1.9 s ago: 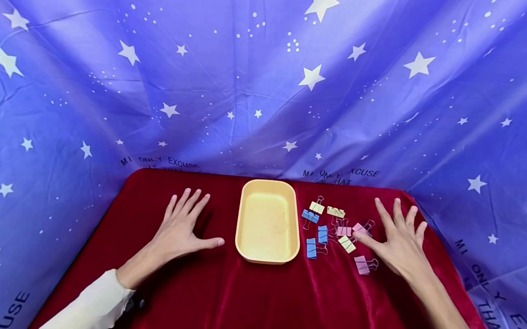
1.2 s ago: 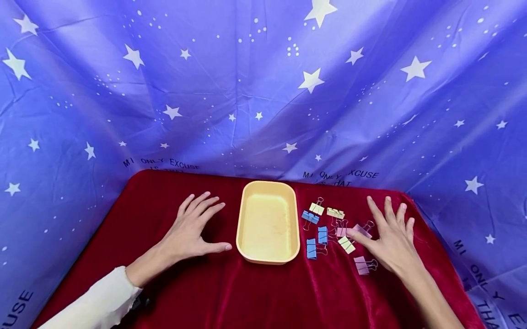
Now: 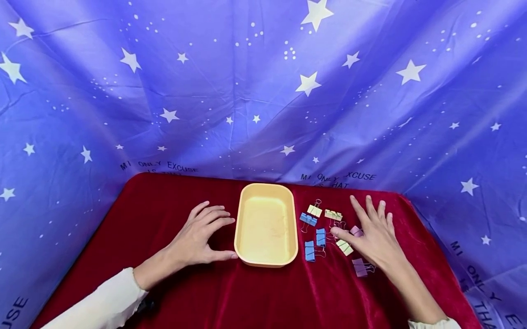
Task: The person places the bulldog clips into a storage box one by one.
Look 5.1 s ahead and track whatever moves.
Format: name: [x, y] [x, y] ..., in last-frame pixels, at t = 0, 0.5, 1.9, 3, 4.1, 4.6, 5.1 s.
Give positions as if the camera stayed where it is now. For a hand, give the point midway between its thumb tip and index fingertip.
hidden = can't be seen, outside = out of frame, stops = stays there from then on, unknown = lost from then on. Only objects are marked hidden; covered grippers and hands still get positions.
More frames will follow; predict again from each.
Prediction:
left hand: [241, 240] [243, 244] [244, 258] [247, 259] [248, 263] stops

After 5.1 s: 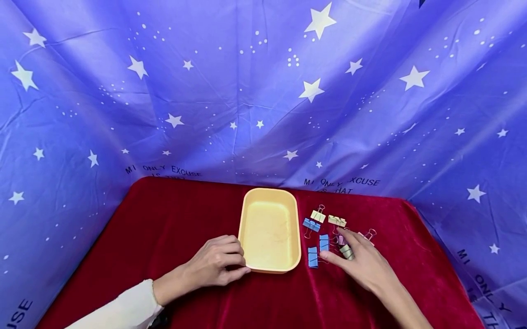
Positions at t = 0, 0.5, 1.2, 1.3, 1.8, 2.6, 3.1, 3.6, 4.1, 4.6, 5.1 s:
right hand: [338, 240] [337, 242] [333, 243] [332, 246] [329, 251] [325, 256] [322, 254] [322, 256] [324, 258] stops

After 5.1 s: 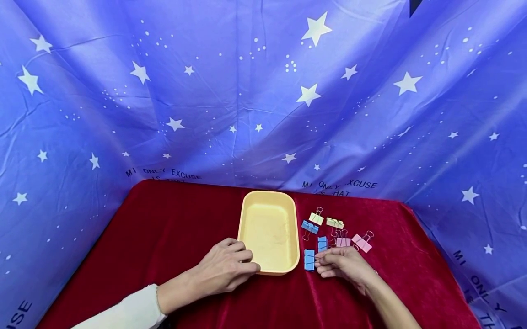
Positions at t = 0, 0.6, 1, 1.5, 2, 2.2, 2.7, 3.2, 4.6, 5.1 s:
blue binder clip: [310, 260] [308, 257] [310, 255] [312, 251] [312, 248] [312, 247] [311, 243] [310, 241] [300, 233] [295, 234]
right hand: [324, 261] [325, 259] [327, 257] [329, 252] [329, 249] [329, 249] [328, 245] [327, 244] [318, 233] [314, 234]

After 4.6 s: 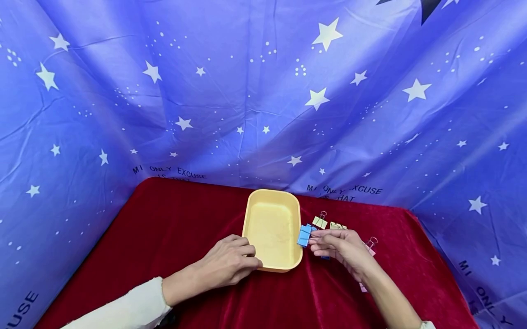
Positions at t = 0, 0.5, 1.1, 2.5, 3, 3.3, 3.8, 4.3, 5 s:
blue binder clip: [304, 236] [299, 237] [293, 238] [282, 241] [281, 253] stops
right hand: [322, 236] [318, 237] [311, 238] [302, 240] [303, 240] [307, 241] [313, 243] [319, 244] [323, 247]

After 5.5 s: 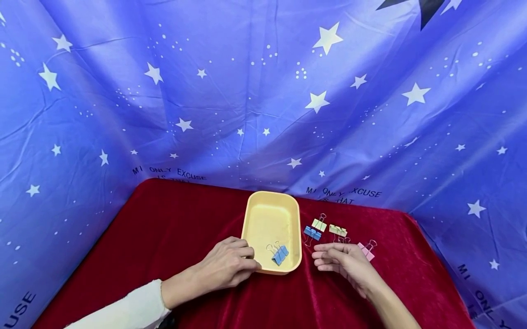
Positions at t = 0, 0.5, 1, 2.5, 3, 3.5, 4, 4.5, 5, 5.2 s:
right hand: [326, 250] [329, 250] [334, 251] [350, 255] [354, 257] [363, 260] [368, 260] [375, 263] [379, 267] [381, 270]

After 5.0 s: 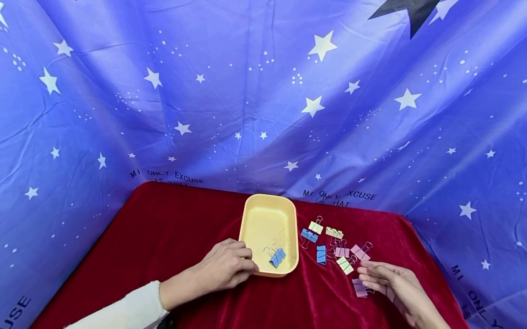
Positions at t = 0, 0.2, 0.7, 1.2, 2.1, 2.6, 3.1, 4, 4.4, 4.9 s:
pink binder clip: [360, 288] [360, 288] [360, 288] [360, 288] [360, 288] [360, 288] [360, 287] [360, 284] [363, 279] [362, 275]
right hand: [375, 267] [377, 270] [384, 275] [391, 279] [388, 285] [378, 284] [375, 286] [377, 286] [382, 281] [383, 276]

